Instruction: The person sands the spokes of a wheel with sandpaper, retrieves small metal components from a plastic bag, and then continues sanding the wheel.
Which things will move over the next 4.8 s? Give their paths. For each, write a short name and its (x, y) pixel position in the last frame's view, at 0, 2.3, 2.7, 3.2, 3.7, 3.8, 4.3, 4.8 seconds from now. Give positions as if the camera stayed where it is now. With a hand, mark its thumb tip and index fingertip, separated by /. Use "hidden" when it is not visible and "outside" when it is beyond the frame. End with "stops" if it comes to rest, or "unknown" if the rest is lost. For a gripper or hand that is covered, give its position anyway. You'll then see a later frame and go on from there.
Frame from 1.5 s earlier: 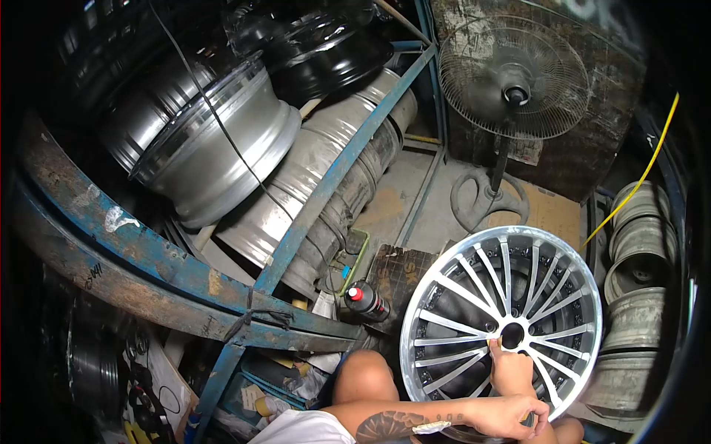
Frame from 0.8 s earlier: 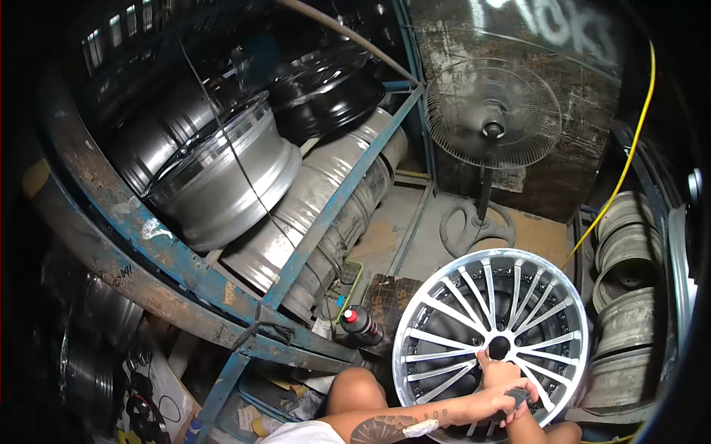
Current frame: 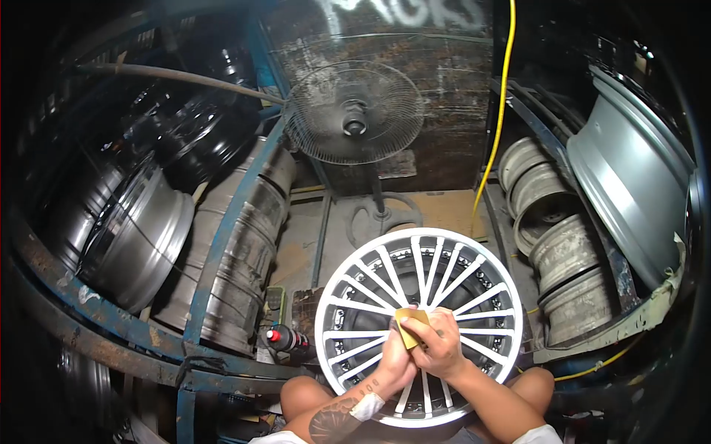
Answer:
curled gray sandpaper piece with yellow backing: hidden (370, 325) (387, 326) (393, 326) (394, 326) (394, 326) (395, 328) (390, 327)
folded gray sandpaper piece with yellow backing: (411, 325) (427, 340) stops
left hand: (400, 320)/(415, 312) (396, 327)/(389, 314) (409, 327)/(402, 314) (415, 329)/(408, 315) (416, 330)/(408, 316) (416, 329)/(409, 316) (417, 332)/(411, 319) (412, 332)/(406, 313)

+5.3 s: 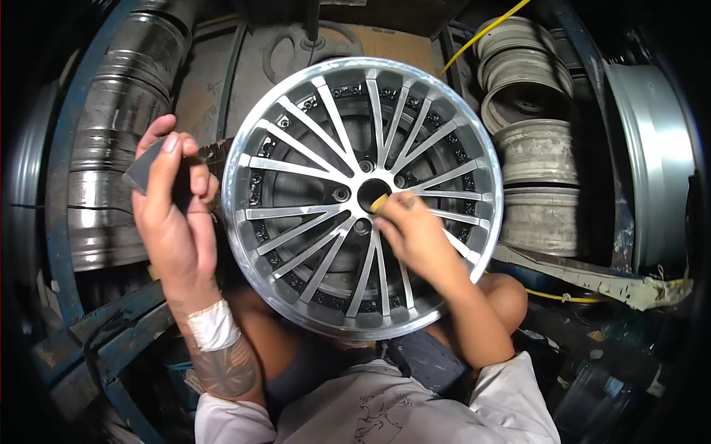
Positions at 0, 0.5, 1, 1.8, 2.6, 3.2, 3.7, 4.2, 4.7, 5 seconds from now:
curled gray sandpaper piece with yellow backing: (156, 172) (164, 152) (162, 160) (243, 186) (296, 228) (289, 223) (269, 220) (286, 209) (262, 186) (299, 224)
folded gray sandpaper piece with yellow backing: (380, 203) (345, 209) (351, 217) (329, 216) (357, 185) (330, 209) (334, 213) (333, 201) (367, 218) (373, 247)
left hand: (175, 139)/(176, 115) (183, 128)/(189, 108) (188, 137)/(191, 119) (252, 192)/(252, 173) (293, 240)/(302, 199) (286, 235)/(296, 201) (269, 231)/(274, 196) (283, 219)/(288, 190) (270, 219)/(267, 178) (295, 260)/(296, 207)
right hand: (383, 222)/(385, 212) (359, 224)/(349, 209) (369, 229)/(349, 210) (346, 231)/(329, 211) (356, 206)/(351, 189) (334, 224)/(331, 207) (331, 220)/(325, 208) (334, 216)/(330, 205) (359, 231)/(356, 216) (369, 260)/(358, 241)

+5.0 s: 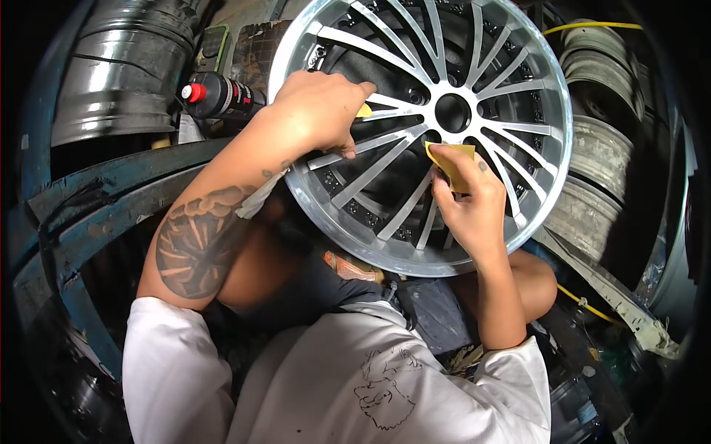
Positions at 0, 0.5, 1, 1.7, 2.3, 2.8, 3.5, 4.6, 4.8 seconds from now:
curled gray sandpaper piece with yellow backing: (363, 111) (354, 117) (341, 116) (362, 167) (348, 132) (309, 118) (241, 98) (249, 98) (250, 98)
folded gray sandpaper piece with yellow backing: (451, 162) (440, 200) (394, 196) (382, 211) (373, 211) (345, 206) (348, 205) (338, 202) (338, 202)
left hand: (345, 151)/(364, 92) (332, 160)/(360, 84) (317, 146)/(345, 81) (334, 181)/(368, 121) (329, 150)/(361, 108) (265, 105)/(279, 61) (273, 110)/(278, 66) (276, 109)/(278, 69) (284, 103)/(285, 63)
right hand: (440, 176)/(438, 149) (430, 208)/(438, 199) (385, 214)/(395, 205) (374, 213)/(382, 222) (351, 216)/(357, 193) (342, 211)/(343, 202) (340, 207)/(356, 203) (338, 206)/(350, 204) (337, 205)/(347, 200)

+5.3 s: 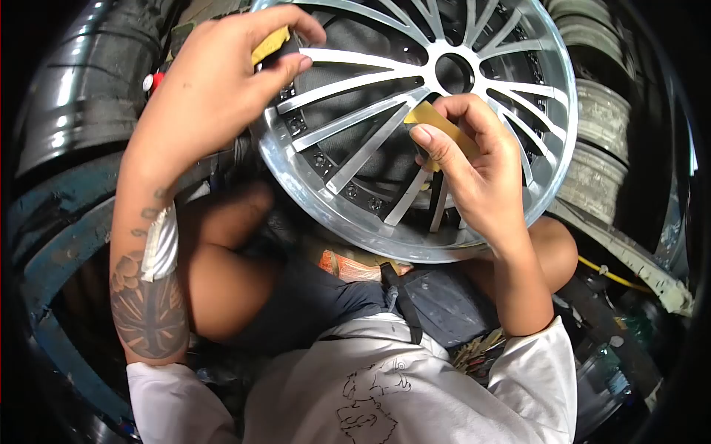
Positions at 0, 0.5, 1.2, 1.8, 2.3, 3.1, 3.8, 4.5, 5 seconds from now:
curled gray sandpaper piece with yellow backing: (273, 47) (316, 118) (363, 243) (470, 116) (528, 135) (523, 133) (499, 93) (514, 145) (514, 153)
folded gray sandpaper piece with yellow backing: (442, 131) (445, 179) (440, 219) (534, 169) (558, 178) (550, 189) (548, 191) (540, 202) (544, 215)
left hand: (299, 64)/(305, 40) (328, 146)/(352, 127) (349, 244)/(365, 209) (515, 158)/(494, 99) (557, 160)/(549, 123) (550, 133)/(556, 124) (545, 110)/(528, 94) (544, 150)/(551, 138) (540, 158)/(551, 144)
right hand: (413, 133)/(424, 118) (460, 195)/(461, 184) (451, 228)/(451, 219) (522, 182)/(548, 114) (549, 202)/(549, 149) (580, 165)/(563, 141) (567, 164)/(559, 142) (566, 171)/(551, 144) (569, 181)/(563, 155)

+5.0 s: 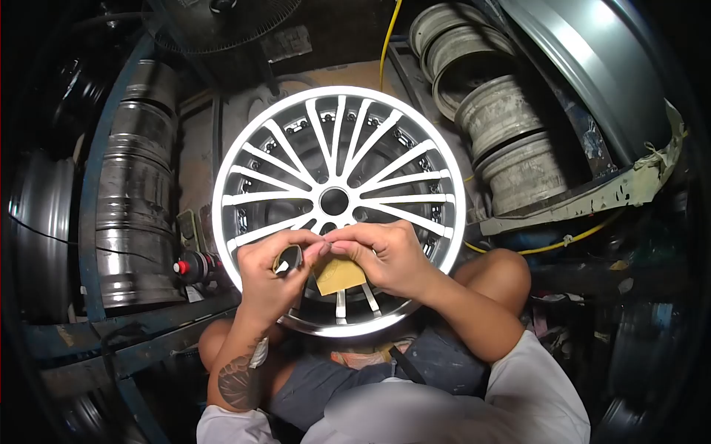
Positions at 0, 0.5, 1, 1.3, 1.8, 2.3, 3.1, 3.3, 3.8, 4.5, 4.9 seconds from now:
curled gray sandpaper piece with yellow backing: (289, 261) (294, 288) (286, 268) (284, 268) (281, 243) (296, 239) (296, 221) (294, 222) (289, 222) (268, 233) (268, 238)
folded gray sandpaper piece with yellow backing: (338, 273) (344, 283) (333, 270) (340, 265) (326, 248) (332, 234) (335, 221) (332, 219) (328, 208) (318, 229) (314, 247)
left hand: (319, 248)/(316, 239) (321, 264)/(319, 256) (311, 263)/(312, 256) (320, 259)/(312, 256) (320, 239)/(314, 234) (323, 229)/(309, 219) (323, 210)/(322, 203) (325, 214)/(320, 209) (326, 217)/(313, 195) (309, 228)/(291, 201) (311, 239)/(278, 212)
right hand: (336, 248)/(328, 237) (344, 260)/(334, 250) (342, 259)/(324, 246) (336, 248)/(328, 243) (338, 237)/(326, 230) (341, 219)/(330, 230) (348, 214)/(343, 207) (343, 221)/(338, 212) (343, 216)/(340, 204) (332, 236)/(328, 220) (330, 251)/(318, 248)

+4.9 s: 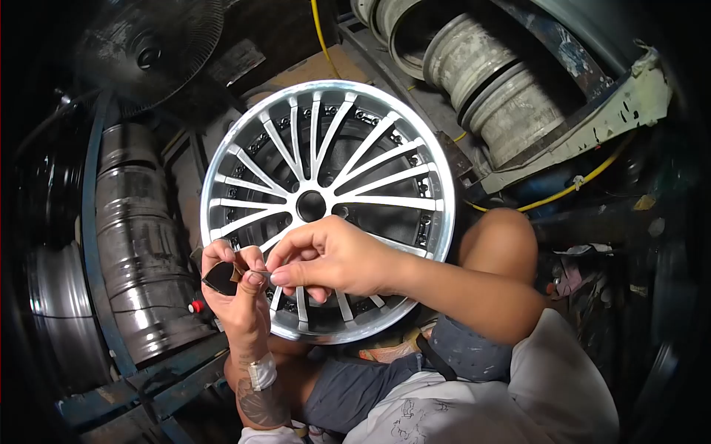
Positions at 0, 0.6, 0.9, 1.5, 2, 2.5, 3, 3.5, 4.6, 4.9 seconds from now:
curled gray sandpaper piece with yellow backing: (221, 277) (238, 260) (220, 271) hidden hidden hidden hidden hidden (191, 259) (201, 258)
folded gray sandpaper piece with yellow backing: (264, 275) (273, 250) (280, 262) (295, 316) (297, 318) (297, 318) (297, 318) (298, 318) (296, 318) (282, 316)
left hand: (259, 268)/(227, 248) (264, 256)/(244, 230) (233, 271)/(219, 242) (181, 263)/(179, 254) (180, 263)/(179, 253) (182, 264)/(182, 256) (182, 259)/(177, 251) (186, 267)/(182, 257) (204, 258)/(200, 249) (217, 259)/(213, 253)
right hand: (275, 278)/(270, 275) (292, 253)/(281, 246) (290, 271)/(284, 265) (309, 311)/(294, 314) (311, 314)/(295, 316) (311, 313)/(297, 316) (312, 313)/(296, 315) (313, 313)/(298, 316) (312, 314)/(293, 315) (299, 310)/(283, 310)

